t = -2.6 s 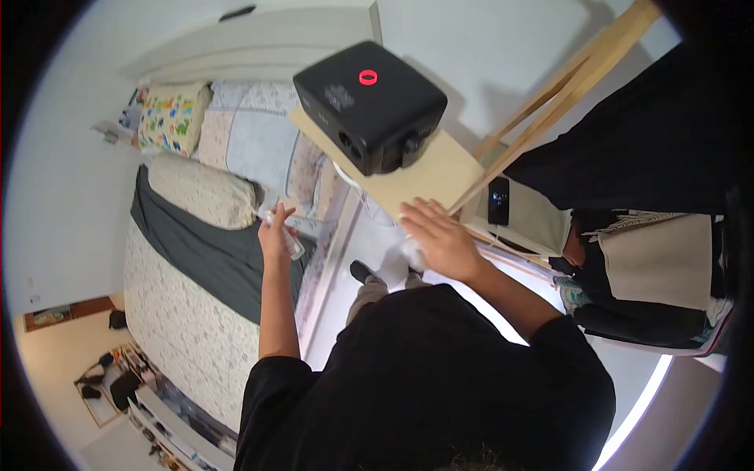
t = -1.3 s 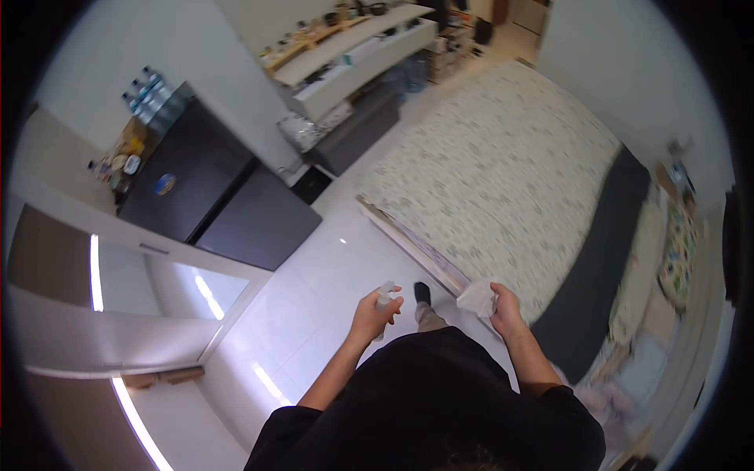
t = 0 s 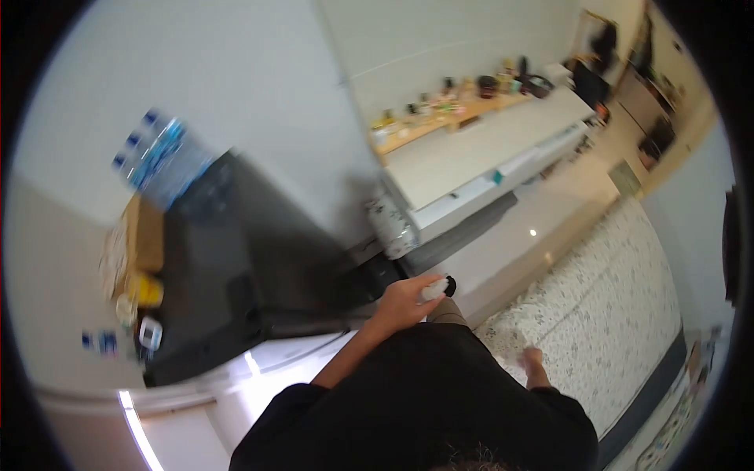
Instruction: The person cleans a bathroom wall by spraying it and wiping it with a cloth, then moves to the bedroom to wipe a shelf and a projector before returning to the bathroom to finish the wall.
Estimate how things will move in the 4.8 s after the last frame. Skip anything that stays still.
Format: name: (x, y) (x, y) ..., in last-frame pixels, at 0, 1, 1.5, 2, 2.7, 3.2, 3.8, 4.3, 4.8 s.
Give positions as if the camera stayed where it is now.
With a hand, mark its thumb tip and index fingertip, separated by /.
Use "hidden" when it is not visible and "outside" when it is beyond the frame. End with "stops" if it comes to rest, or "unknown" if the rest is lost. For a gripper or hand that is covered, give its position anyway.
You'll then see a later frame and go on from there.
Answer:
small clear spray bottle: (434, 290) (611, 149) (642, 132) (643, 112) (664, 117) (683, 140) (703, 164) (712, 187) (719, 187)
white wiping cloth: (509, 351) (596, 279) (637, 221) (658, 177) (653, 186) (670, 170) (677, 207) (684, 226) (688, 215)
left hand: (441, 300)/(442, 280) (612, 151)/(614, 148) (640, 132)/(645, 133) (644, 114)/(645, 113) (664, 118)/(667, 119) (682, 139)/(685, 142) (703, 164)/(705, 167) (713, 189)/(713, 191) (719, 187)/(720, 187)
right hand: (523, 348)/(521, 347) (601, 295)/(603, 295) (604, 270)/(603, 273) (661, 177)/(659, 180) (656, 186)/(655, 190) (672, 171)/(670, 173) (680, 209)/(678, 212) (686, 228)/(685, 230) (686, 246)/(685, 248)

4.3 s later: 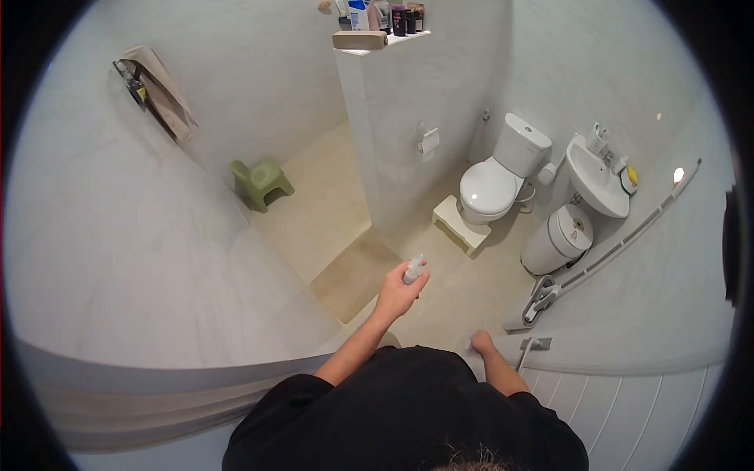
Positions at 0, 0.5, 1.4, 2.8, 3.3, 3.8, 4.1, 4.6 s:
small clear spray bottle: (412, 271) (375, 159) (228, 203) (120, 184) (194, 172) (227, 267) (145, 184) (270, 259)
white wiping cloth: (467, 347) (421, 293) (345, 204) hidden hidden (338, 209) (301, 203) (205, 190)
left hand: (427, 274)/(425, 265) (379, 160)/(376, 150) (233, 197)/(218, 198) (123, 162)/(115, 173) (193, 164)/(189, 177) (221, 255)/(220, 266) (150, 166)/(145, 180) (267, 244)/(256, 261)
right hand: (471, 340)/(473, 340) (486, 311)/(488, 311) (339, 200)/(339, 203) (340, 206)/(340, 207) (336, 211)/(336, 211) (344, 207)/(344, 207) (335, 213)/(333, 212) (215, 197)/(216, 202)

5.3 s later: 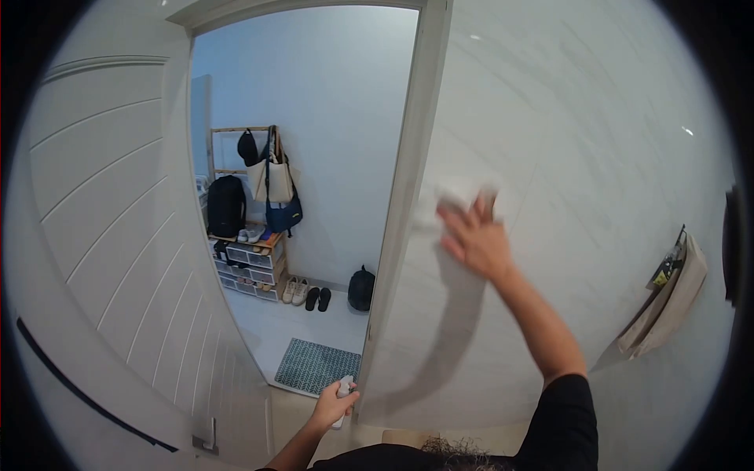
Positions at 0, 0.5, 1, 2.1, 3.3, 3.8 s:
small clear spray bottle: (343, 392) (357, 388) (375, 379) (348, 396) (367, 391) (359, 400)
white wiping cloth: (457, 203) (508, 83) (640, 193) (612, 194) hidden (459, 339)
left hand: (360, 394)/(357, 387) (370, 393)/(370, 386) (387, 384)/(386, 377) (362, 402)/(362, 395) (381, 396)/(381, 388) (373, 406)/(372, 399)
right hand: (447, 243)/(442, 213) (461, 106)/(482, 69) (624, 181)/(636, 173) (586, 196)/(607, 184) (529, 122)/(558, 96) (435, 354)/(454, 338)

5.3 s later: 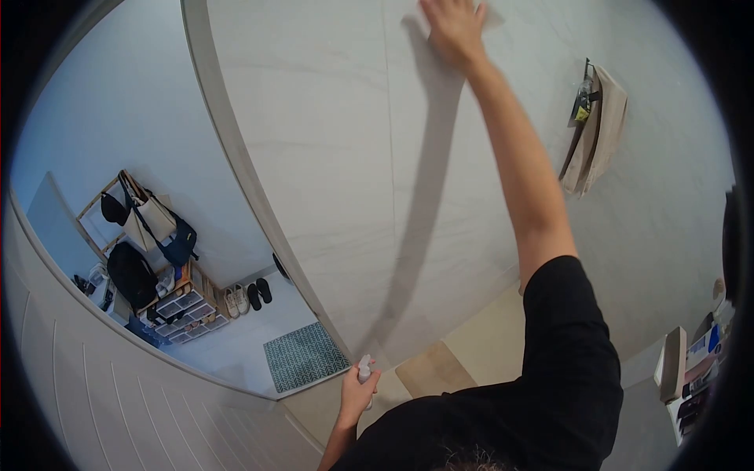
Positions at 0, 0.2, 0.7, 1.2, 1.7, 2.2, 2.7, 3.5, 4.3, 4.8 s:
small clear spray bottle: (364, 372) (367, 366) (406, 338) (431, 328) (414, 329) (393, 344) (389, 351) (387, 365) (400, 341) (442, 294)
white wiping cloth: (485, 14) (490, 40) (436, 239) (502, 25) (460, 232) outside (386, 260) hidden (505, 212) (471, 26)
left hand: (380, 370)/(375, 362) (380, 364)/(376, 358) (421, 336)/(412, 329) (445, 324)/(435, 319) (429, 328)/(420, 321) (408, 340)/(401, 334) (402, 346)/(395, 340) (401, 360)/(394, 355) (415, 340)/(410, 334) (457, 294)/(450, 288)
right hand: outside (429, 32)/outside (429, 264)/(428, 243) (464, 28)/outside (439, 256)/(452, 232) outside (390, 287)/(383, 260) (292, 119)/(307, 57) (476, 212)/(497, 204) (458, 69)/(464, 25)

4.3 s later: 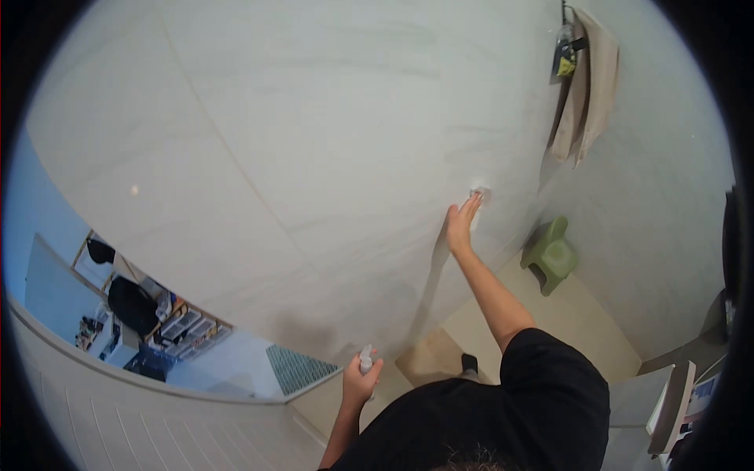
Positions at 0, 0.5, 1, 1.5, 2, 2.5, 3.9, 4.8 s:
small clear spray bottle: (365, 361) (406, 308) (461, 260) (497, 135) (489, 149) (482, 186) (470, 261) (476, 266)
white wiping cloth: (478, 200) outside outside (528, 158) (526, 252) (529, 248) outside outside
left hand: (381, 359)/(376, 352) (422, 307)/(415, 300) (476, 260)/(467, 254) (520, 134)/(507, 117) (504, 150)/(494, 149) (495, 182)/(488, 184) (486, 259)/(478, 254) (492, 265)/(486, 260)
right hand: (443, 205)/(470, 191) (347, 52)/outside (515, 5)/outside (535, 163)/(530, 157) (532, 253)/(528, 253) (535, 250)/(530, 251) outside (456, 40)/(456, 2)

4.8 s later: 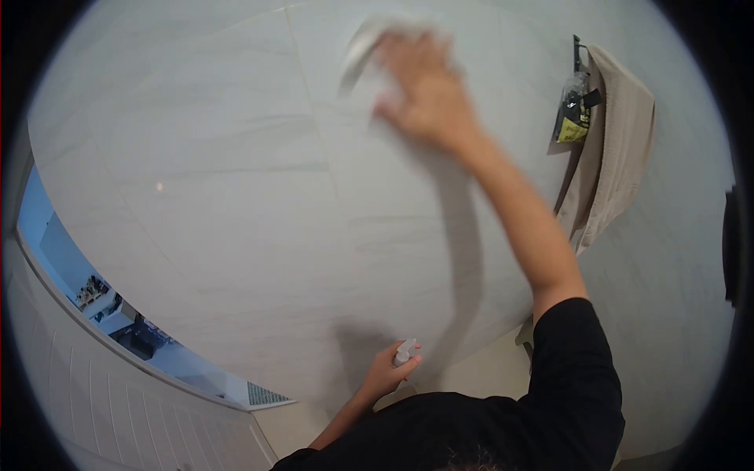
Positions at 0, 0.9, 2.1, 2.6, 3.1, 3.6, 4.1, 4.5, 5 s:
white wiping cloth: (379, 42) hidden hidden (444, 257) (471, 262) (366, 198) (350, 250) (194, 50) outside
right hand: (383, 104)/(385, 53) (434, 23)/outside (435, 177)/(462, 136) (407, 289)/(424, 261) (443, 283)/(460, 263) (376, 236)/(366, 204) (357, 294)/(340, 256) (180, 138)/(177, 65) outside

